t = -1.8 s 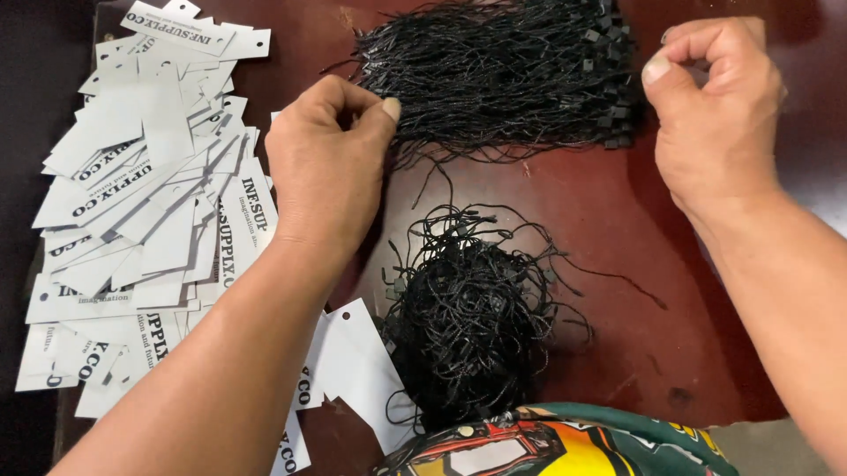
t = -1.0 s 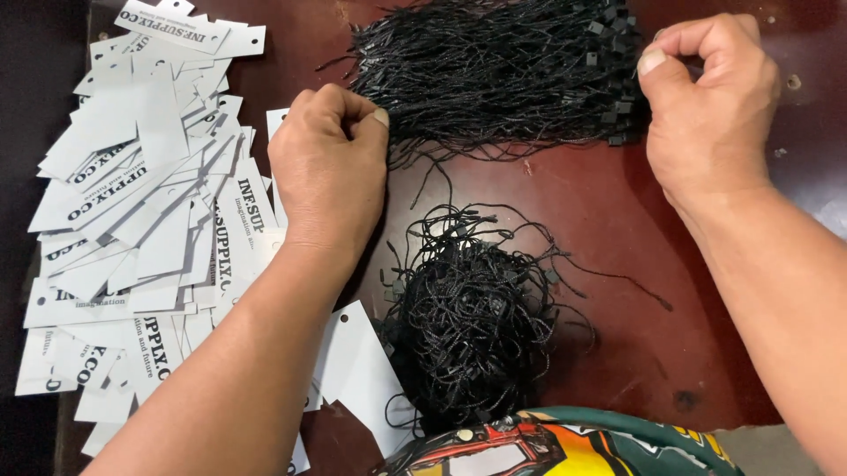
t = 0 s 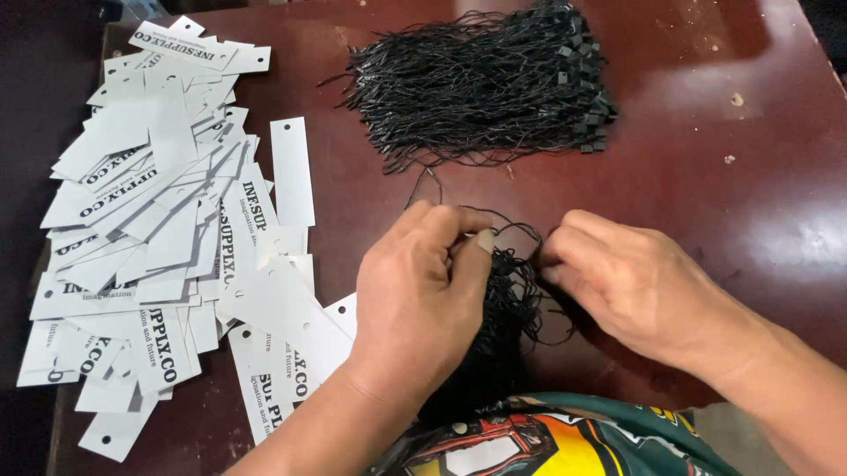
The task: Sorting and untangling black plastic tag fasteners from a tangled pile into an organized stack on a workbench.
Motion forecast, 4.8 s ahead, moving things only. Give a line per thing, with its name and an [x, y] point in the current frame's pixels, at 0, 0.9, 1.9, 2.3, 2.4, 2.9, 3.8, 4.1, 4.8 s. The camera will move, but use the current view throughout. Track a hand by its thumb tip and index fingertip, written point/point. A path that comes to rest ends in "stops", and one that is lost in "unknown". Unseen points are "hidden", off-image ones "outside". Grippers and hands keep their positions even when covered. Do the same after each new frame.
black string tag fastener: hidden [598, 258] [632, 286] [641, 256] [646, 239] hidden hidden hidden [513, 222]
left hand: [476, 238]/[485, 230] [623, 322]/[585, 218] [555, 304]/[541, 312] [496, 304]/[501, 310] [481, 305]/[484, 288] [427, 324]/[460, 269] [491, 317]/[486, 340] [591, 338]/[554, 224] [388, 195]/[401, 217]
right hand: [558, 266]/[566, 270] [700, 240]/[672, 235] [748, 279]/[723, 262] [716, 227]/[688, 202] [747, 209]/[712, 193] [762, 171]/[737, 156] unknown

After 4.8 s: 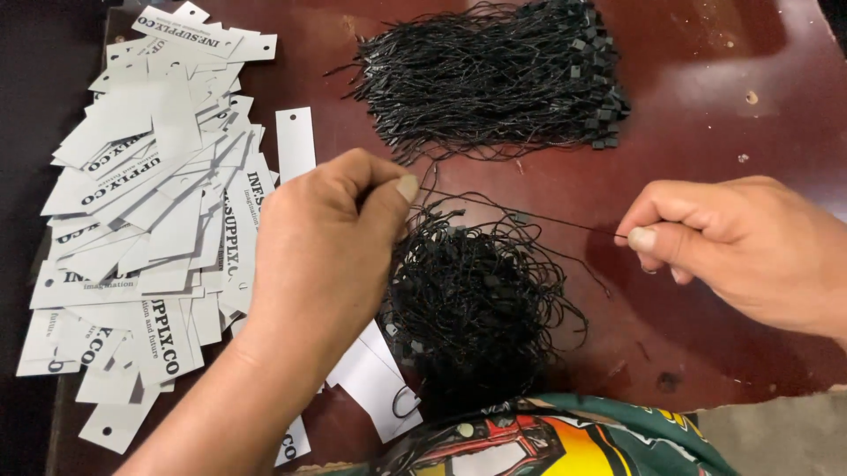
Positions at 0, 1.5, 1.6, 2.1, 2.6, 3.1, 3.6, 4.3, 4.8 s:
black string tag fastener: [527, 214] [508, 96] [509, 96] hidden hidden hidden hidden hidden hidden
black string tag fastener: hidden hidden hidden hidden [548, 275] [544, 317] [598, 284] [667, 269] [523, 175]
left hand: [401, 183]/[414, 206] [382, 110]/[384, 123] [382, 111]/[385, 124] [366, 107]/[361, 90] [484, 269]/[474, 268] [446, 267]/[460, 251] [594, 322]/[550, 207] [596, 321]/[596, 343] [394, 175]/[384, 194]
right hand: [645, 235]/[630, 253] [633, 69]/[631, 69] [632, 67]/[630, 68] [681, 66]/[682, 46] [569, 281]/[560, 282] [553, 331]/[555, 313] [622, 301]/[620, 290] [757, 152]/[737, 142] [653, 159]/[654, 158]

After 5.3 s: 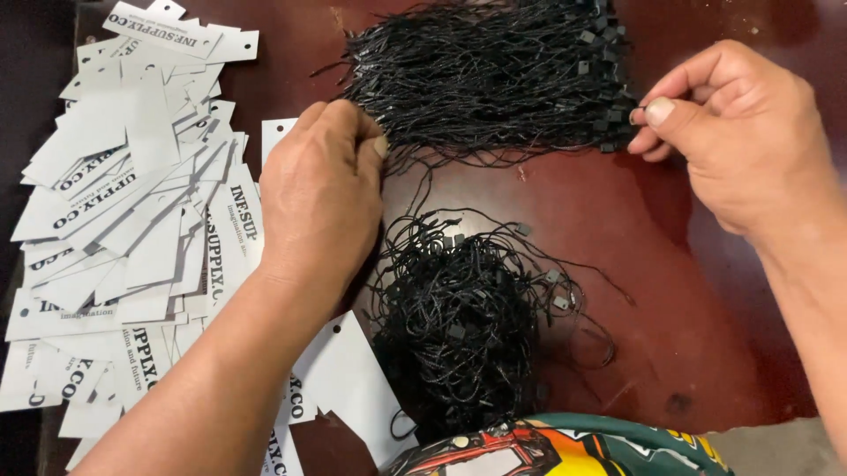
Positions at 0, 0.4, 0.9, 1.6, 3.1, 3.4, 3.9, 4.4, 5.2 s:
black string tag fastener: [510, 135] [512, 111] [512, 95] [569, 48] hidden hidden hidden hidden hidden
black string tag fastener: hidden hidden hidden hidden hidden [547, 285] [601, 276] [709, 205] [512, 91]
left hand: [370, 140]/[370, 148] [370, 126]/[364, 137] [372, 121]/[365, 136] [426, 13]/[414, 32] [340, 95]/[340, 74] [495, 237]/[502, 231] [640, 332]/[594, 223] [577, 332]/[576, 352] [383, 111]/[386, 116]
right hand: [647, 104]/[658, 100] [657, 69]/[656, 76] [649, 61]/[655, 64] [709, 57]/[679, 68] [672, 98]/[666, 77] [573, 293]/[561, 289] [643, 278]/[623, 230] outside [632, 58]/[638, 42]

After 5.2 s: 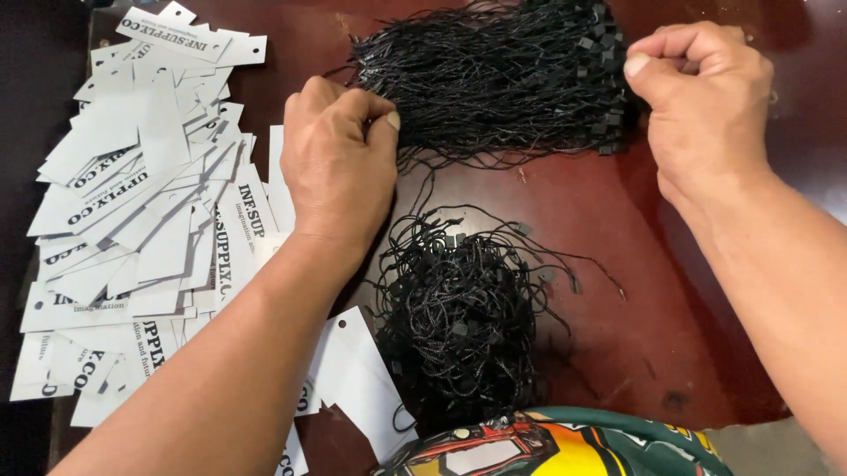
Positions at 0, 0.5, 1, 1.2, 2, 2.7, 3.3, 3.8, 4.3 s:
black string tag fastener: hidden hidden [589, 289] [648, 271] [507, 142] [512, 87] [514, 47] [532, 25] [512, 65]
left hand: [386, 114]/[389, 119] [376, 142]/[361, 94] [573, 287]/[550, 205] [617, 327]/[611, 349] [375, 168]/[379, 178] [383, 116]/[380, 118] [406, 88]/[400, 93] outside/[382, 7] [390, 83]/[389, 92]
right hand: [629, 64]/[634, 49] [602, 171]/[594, 159] [620, 283]/[620, 283] [717, 213]/[745, 184] [638, 102]/[645, 105] [638, 57]/[638, 48] [612, 44]/outside [680, 48]/[669, 54] [627, 37]/[631, 40]

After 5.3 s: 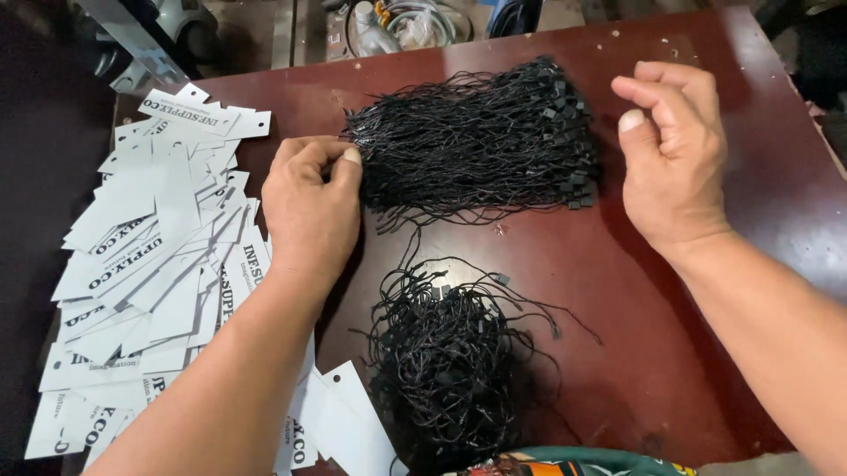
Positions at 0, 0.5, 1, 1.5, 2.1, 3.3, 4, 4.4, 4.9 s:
black string tag fastener: hidden hidden hidden [483, 286] [502, 313] [542, 220] [479, 143] [475, 137] hidden
left hand: [348, 154]/[359, 154] [372, 228]/[358, 169] [448, 372]/[453, 339] [457, 359]/[467, 331] [492, 320]/[451, 274] [421, 277]/[433, 299] [361, 163]/[363, 170] [358, 156]/[361, 167] [371, 245]/[376, 234]
right hand: [635, 117]/[618, 87] [590, 303]/[576, 275] [542, 318]/[532, 299] [504, 292]/[511, 280] [532, 303]/[510, 296] [670, 161]/[660, 146] [600, 124]/[597, 122] [592, 120]/[589, 118] [563, 244]/[547, 233]

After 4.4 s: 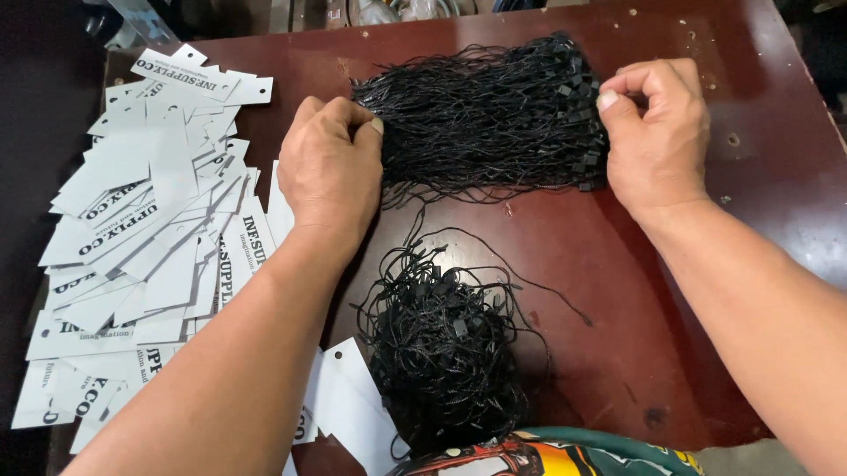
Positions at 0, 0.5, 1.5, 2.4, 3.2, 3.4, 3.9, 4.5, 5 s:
black string tag fastener: hidden hidden [541, 334] [590, 309] [573, 200] [605, 226] [607, 210] [520, 154] [507, 135]
left hand: [369, 124]/[371, 136] [384, 212]/[390, 202] [466, 358]/[437, 265] [543, 334]/[544, 349] [452, 251]/[450, 280] [497, 338]/[493, 352] [579, 252]/[580, 273] [397, 178]/[397, 191] [387, 151]/[388, 160]
right hand: [612, 98]/[609, 95] [580, 221]/[564, 209] [605, 328]/[568, 326] [636, 283]/[618, 254] [696, 144]/[706, 132] [732, 102]/[751, 86] [628, 154]/[638, 146] [636, 128]/[638, 124] [624, 121]/[620, 115]

